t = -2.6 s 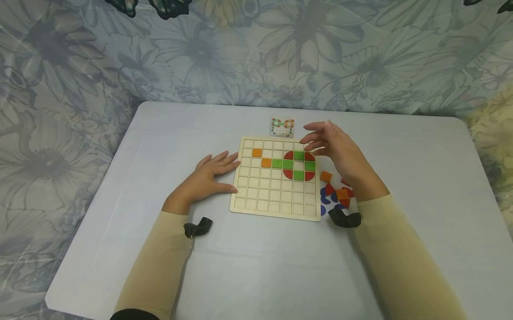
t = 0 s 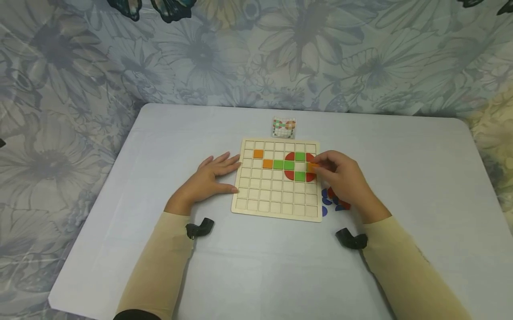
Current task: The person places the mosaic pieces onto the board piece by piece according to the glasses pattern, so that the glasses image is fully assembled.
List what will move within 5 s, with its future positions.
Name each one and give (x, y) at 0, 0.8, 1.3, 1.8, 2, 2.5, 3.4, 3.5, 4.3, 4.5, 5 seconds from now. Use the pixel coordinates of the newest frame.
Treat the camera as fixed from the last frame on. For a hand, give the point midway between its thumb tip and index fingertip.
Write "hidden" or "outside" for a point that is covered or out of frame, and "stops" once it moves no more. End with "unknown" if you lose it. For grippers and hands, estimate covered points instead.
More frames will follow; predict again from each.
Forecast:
orange square tile: (313, 167) (256, 158) (247, 161) stops
orange square tile: (344, 195) (344, 195) (344, 195) (344, 195) (344, 195) (344, 195) (344, 195) (344, 195) (345, 196) (346, 192) (350, 185)
right hand: (319, 167) (264, 156) (255, 158) (253, 158) (252, 155) (273, 140) (340, 145) (346, 148) (350, 187) (350, 193) (353, 188)

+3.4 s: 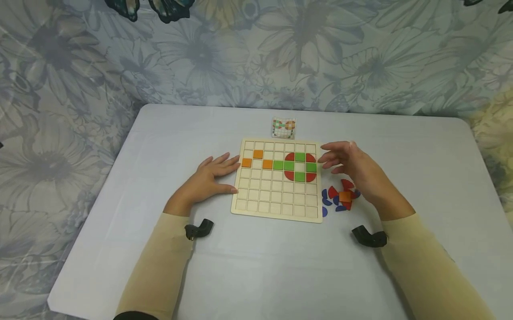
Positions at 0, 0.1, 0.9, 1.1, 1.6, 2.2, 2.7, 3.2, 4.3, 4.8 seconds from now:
orange square tile: (345, 196) (345, 196) (345, 196) (346, 193) (351, 186) (350, 179) (319, 185) (284, 181) (255, 173) (256, 174)
right hand: (340, 146) (346, 149) (351, 187) (351, 193) (354, 189) (355, 178) (327, 184) (293, 179) (265, 171) (261, 169)

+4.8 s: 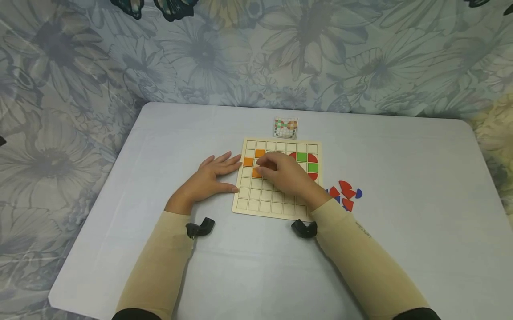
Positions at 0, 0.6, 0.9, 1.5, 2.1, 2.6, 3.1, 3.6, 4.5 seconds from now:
red quarter-circle tile: (334, 192) (334, 192) (334, 192) (334, 192) (334, 192) (334, 192) (336, 187) (336, 186) (338, 178)
right hand: (263, 168) (283, 151) (304, 147) (343, 147) (358, 163) (341, 188) (343, 189) (342, 187) (343, 179)

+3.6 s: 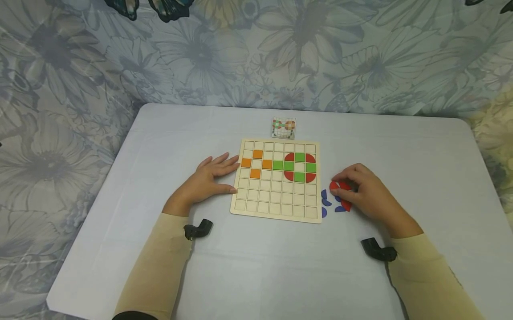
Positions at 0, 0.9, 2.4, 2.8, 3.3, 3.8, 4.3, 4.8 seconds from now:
red quarter-circle tile: (333, 186) (336, 178) (251, 152) (247, 153) stops
right hand: (340, 187) (341, 179) (259, 148) (255, 150) (253, 151) (253, 140) (276, 135) (319, 143)

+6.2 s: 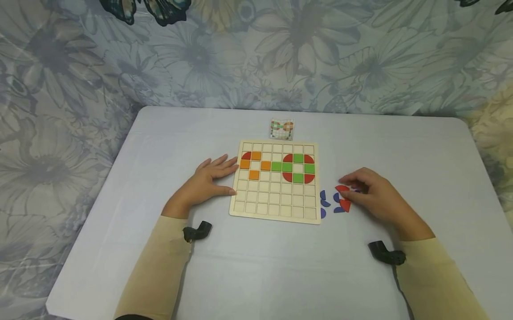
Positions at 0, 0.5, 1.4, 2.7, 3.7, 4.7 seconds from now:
red quarter-circle tile: (342, 189) (346, 187) (328, 178) (268, 151) (265, 156) (265, 157)
right hand: (349, 189) (352, 190) (333, 180) (275, 149) (271, 151) (304, 132)

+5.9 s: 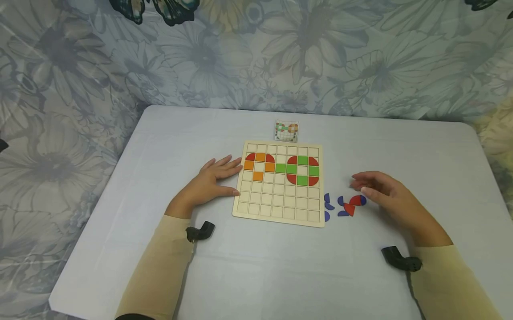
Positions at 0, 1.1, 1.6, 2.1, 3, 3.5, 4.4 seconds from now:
red quarter-circle tile: (355, 201) (356, 197) (356, 195) (351, 191) (323, 187) (290, 185) (249, 175)
right hand: (363, 182) (365, 199) (365, 197) (363, 190) (324, 190) (295, 188) (257, 173)

